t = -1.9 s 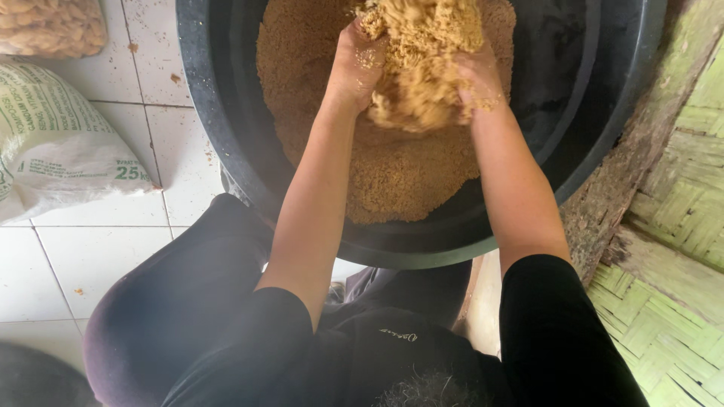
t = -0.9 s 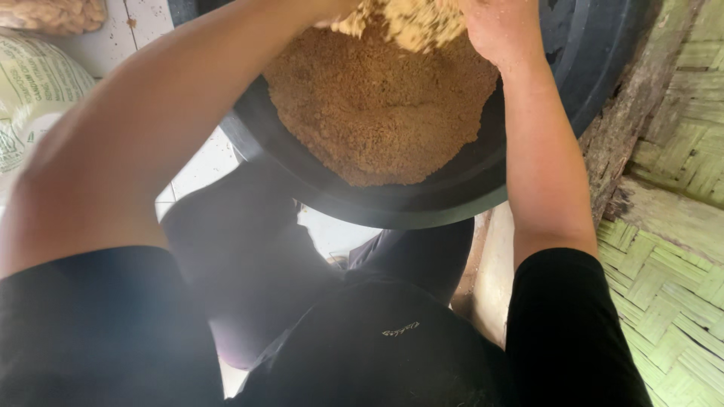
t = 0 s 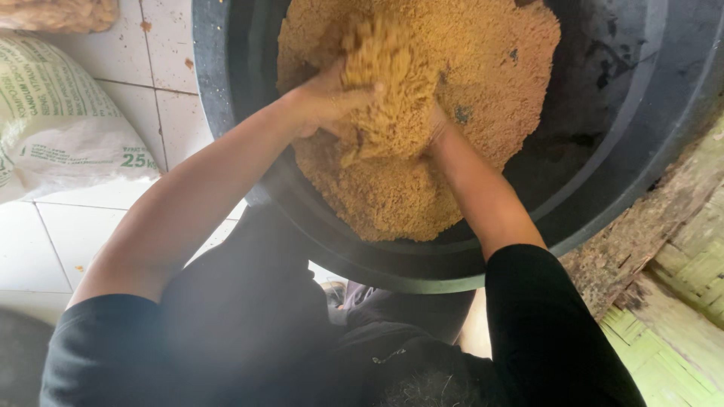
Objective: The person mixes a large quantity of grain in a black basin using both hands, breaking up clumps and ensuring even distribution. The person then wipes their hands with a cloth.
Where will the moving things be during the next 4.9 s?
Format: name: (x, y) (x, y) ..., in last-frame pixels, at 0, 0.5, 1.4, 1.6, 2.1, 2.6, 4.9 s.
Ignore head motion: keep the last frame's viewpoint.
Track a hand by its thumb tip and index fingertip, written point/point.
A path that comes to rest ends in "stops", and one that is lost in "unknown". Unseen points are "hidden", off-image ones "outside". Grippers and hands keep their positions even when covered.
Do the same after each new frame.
left hand: (381, 97)/(355, 62) (373, 91)/(377, 68) (318, 91)/(321, 79) (325, 73)/(322, 50) (321, 42)/(300, 7) (325, 28)/(315, 25) (317, 24)/(316, 34)
right hand: (401, 48)/(377, 53) (415, 38)/(405, 36) (397, 92)/(389, 38) (414, 85)/(410, 65) (350, 36)/(345, 20) (344, 140)/(335, 125) (336, 78)/(347, 46)

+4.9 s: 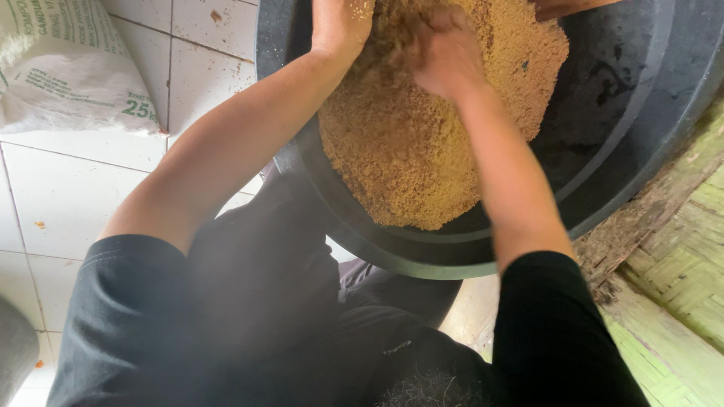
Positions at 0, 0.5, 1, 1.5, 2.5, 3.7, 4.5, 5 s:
left hand: outside/(360, 4) outside outside (377, 17)/outside (364, 63)/(368, 16) (429, 25)/(434, 26) (433, 46)/(436, 42) (433, 50)/(435, 45)
right hand: (388, 47)/(402, 18) (414, 99)/(409, 79) (391, 92)/(394, 61) (510, 106)/(498, 105) (433, 52)/(426, 51) (445, 73)/(441, 55) (448, 53)/(452, 42) (441, 57)/(450, 45)

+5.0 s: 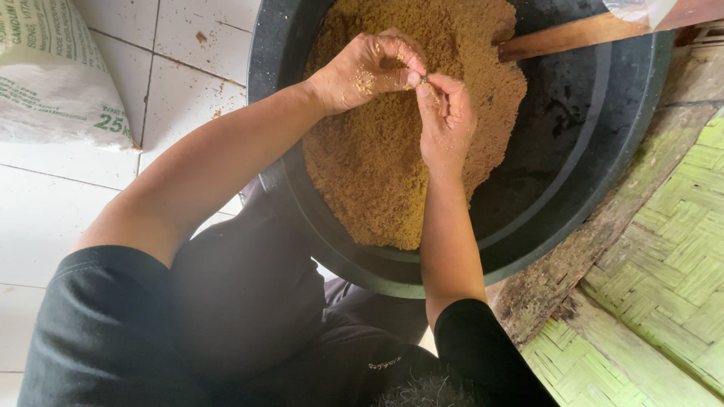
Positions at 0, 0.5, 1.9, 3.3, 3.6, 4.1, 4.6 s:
yellow-brown grain mixture: (407, 119) (407, 119) (405, 108) (423, 117) (421, 119) (422, 120) (418, 127)
left hand: (418, 81)/(420, 77) (403, 76)/(401, 69) (370, 96)/(368, 80) (330, 80)/(334, 39) (332, 76)/(336, 40) (336, 71)/(336, 45) (329, 74)/(332, 59)
right hand: (424, 88)/(433, 78) (451, 84)/(442, 82) (377, 79)/(377, 54) (405, 159)/(403, 149) (382, 95)/(371, 67) (384, 139)/(384, 131) (475, 125)/(470, 118)

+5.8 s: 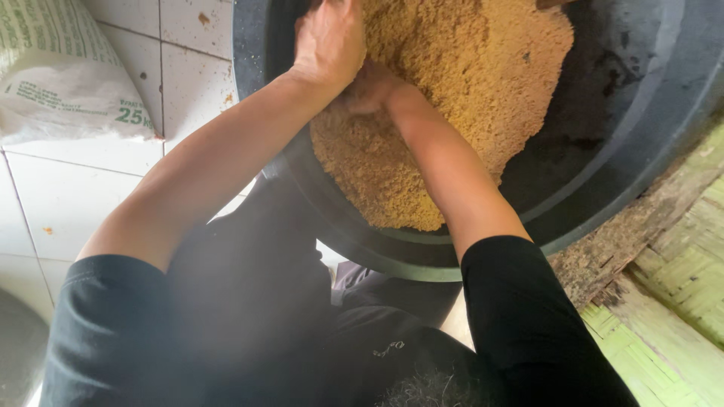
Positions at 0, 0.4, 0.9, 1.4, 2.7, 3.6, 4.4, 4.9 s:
left hand: (347, 27)/(350, 8) (341, 43)/(339, 27) (373, 56)/(343, 33) (422, 25)/(399, 37) (380, 82)/(371, 66) (348, 21)/outside (386, 15)/outside (402, 22)/outside
right hand: (331, 107)/(340, 77) (418, 152)/(425, 134) (528, 84)/(498, 95) (478, 41)/(442, 49) (441, 38)/(407, 62) (498, 98)/(490, 118) (533, 17)/(525, 15) (468, 43)/(448, 62)

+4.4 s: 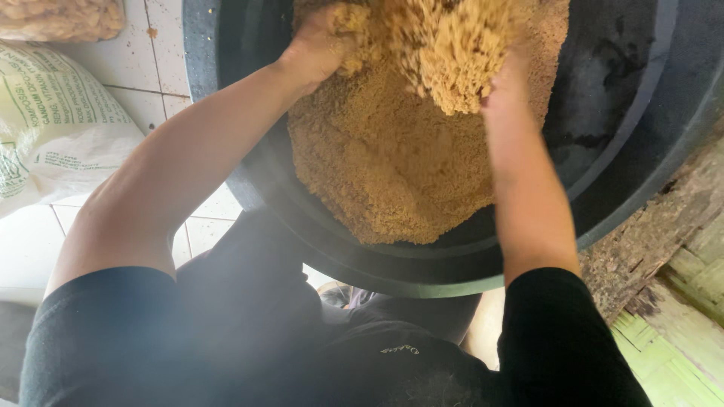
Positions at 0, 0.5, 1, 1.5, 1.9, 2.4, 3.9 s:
left hand: (355, 48)/(354, 17) (372, 52)/(353, 24) (371, 23)/(368, 12) (381, 30)/(385, 14) (372, 32)/(368, 17) (356, 44)/(350, 17) unknown
right hand: (502, 29)/(499, 25) (440, 63)/(432, 78) (451, 19)/(427, 16) (400, 14)/(408, 11) (393, 40)/(406, 51) outside (485, 67)/(480, 70)

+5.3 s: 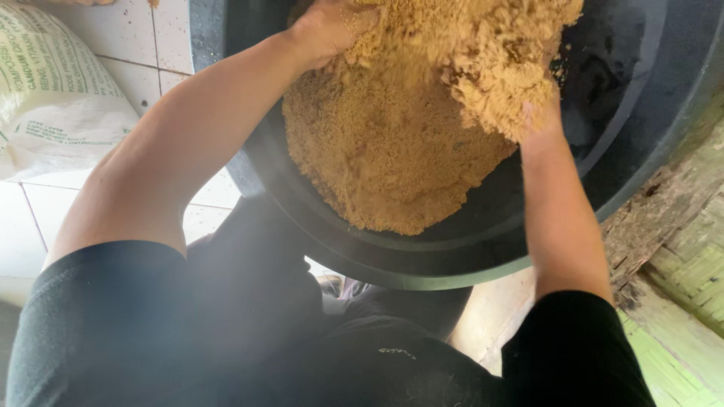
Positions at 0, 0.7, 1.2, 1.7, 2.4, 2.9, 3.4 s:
yellow-brown grain mixture: (419, 93) (419, 99) (413, 101) (418, 101) (411, 75) (402, 68) (401, 67)
left hand: (372, 28)/(371, 10) (353, 113)/(339, 91) (387, 59)/(383, 37) (344, 30)/(335, 24) (346, 38)/(337, 15) (395, 25)/outside (381, 9)/outside
right hand: (522, 51)/(493, 40) (405, 122)/(395, 131) (450, 70)/(433, 64) (408, 150)/(392, 158) (347, 85)/(328, 73) (444, 32)/(424, 25) (433, 8)/outside

